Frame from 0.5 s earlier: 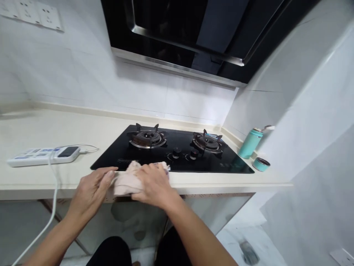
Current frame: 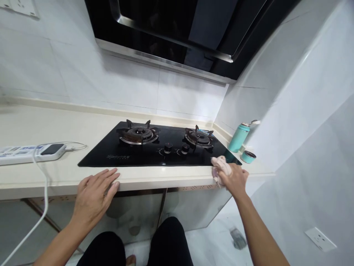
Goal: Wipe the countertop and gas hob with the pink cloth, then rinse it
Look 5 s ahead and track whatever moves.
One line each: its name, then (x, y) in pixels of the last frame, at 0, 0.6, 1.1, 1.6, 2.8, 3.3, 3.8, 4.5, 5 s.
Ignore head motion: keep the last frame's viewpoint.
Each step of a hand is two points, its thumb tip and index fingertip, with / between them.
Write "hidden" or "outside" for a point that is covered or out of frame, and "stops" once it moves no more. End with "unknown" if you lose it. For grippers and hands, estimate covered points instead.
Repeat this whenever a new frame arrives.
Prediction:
pink cloth: (221, 169) (203, 185) (120, 226) (156, 240) (187, 202) hidden hidden (107, 220) (210, 205)
left hand: (116, 184)/(120, 175) (123, 186)/(123, 176) (99, 212)/(106, 198) (156, 228)/(161, 218) (119, 165)/(117, 162) (118, 170)/(117, 167) (120, 175)/(117, 170) (113, 170)/(116, 168) (115, 168)/(116, 165)
right hand: (220, 171)/(223, 168) (199, 178)/(212, 175) (114, 220)/(125, 197) (153, 244)/(153, 224) (185, 193)/(184, 193) unknown

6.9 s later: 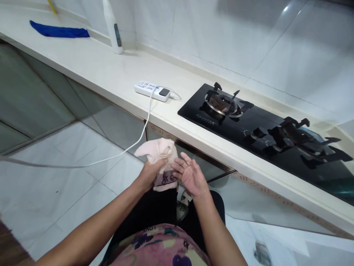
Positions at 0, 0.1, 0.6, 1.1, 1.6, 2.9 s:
pink cloth: (160, 159) (161, 153) (196, 142) (226, 133) (226, 132) (243, 144)
left hand: (173, 159)/(170, 153) (176, 154)/(171, 145) unknown
right hand: (186, 163)/(177, 158) (178, 173)/(169, 172) (164, 195)/(153, 195) (215, 204)/(204, 199) (229, 207)/(219, 201) (317, 183)/(316, 179)

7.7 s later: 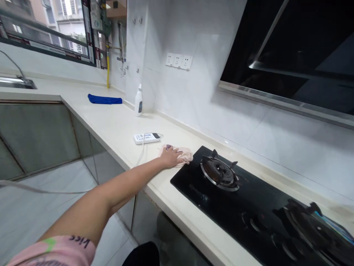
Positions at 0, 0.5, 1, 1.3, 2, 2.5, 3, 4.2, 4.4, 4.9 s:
pink cloth: (178, 155) (171, 192) (190, 166) (185, 190) outside outside (150, 182) outside outside outside
left hand: (185, 160)/(183, 153) (172, 192)/(177, 180) (199, 167)/(195, 159) (190, 189)/(191, 178) outside outside (143, 182)/(153, 167) (228, 250)/(234, 227) (232, 226)/(227, 208) (227, 229)/(220, 208)

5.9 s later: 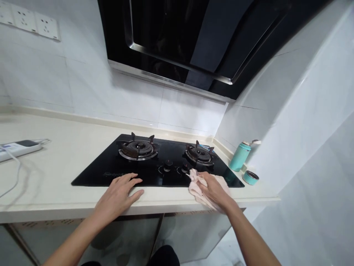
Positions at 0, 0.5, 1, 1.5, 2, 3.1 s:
pink cloth: (209, 190) (218, 175) stops
black burner grate: (200, 154) (200, 153) (200, 151) (197, 144) (173, 140) (166, 136)
right hand: (199, 181)/(196, 178) (217, 160)/(218, 159) (214, 155)/(215, 159) (212, 147)/(213, 150) (184, 141)/(184, 144) (224, 177)/(220, 172)

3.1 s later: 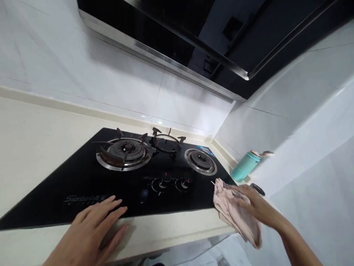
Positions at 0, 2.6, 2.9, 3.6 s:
pink cloth: (236, 210) (184, 150) (186, 155) (203, 181)
right hand: (232, 196)/(227, 188) (180, 146)/(183, 150) (181, 154)/(183, 157) (190, 171)/(191, 167)

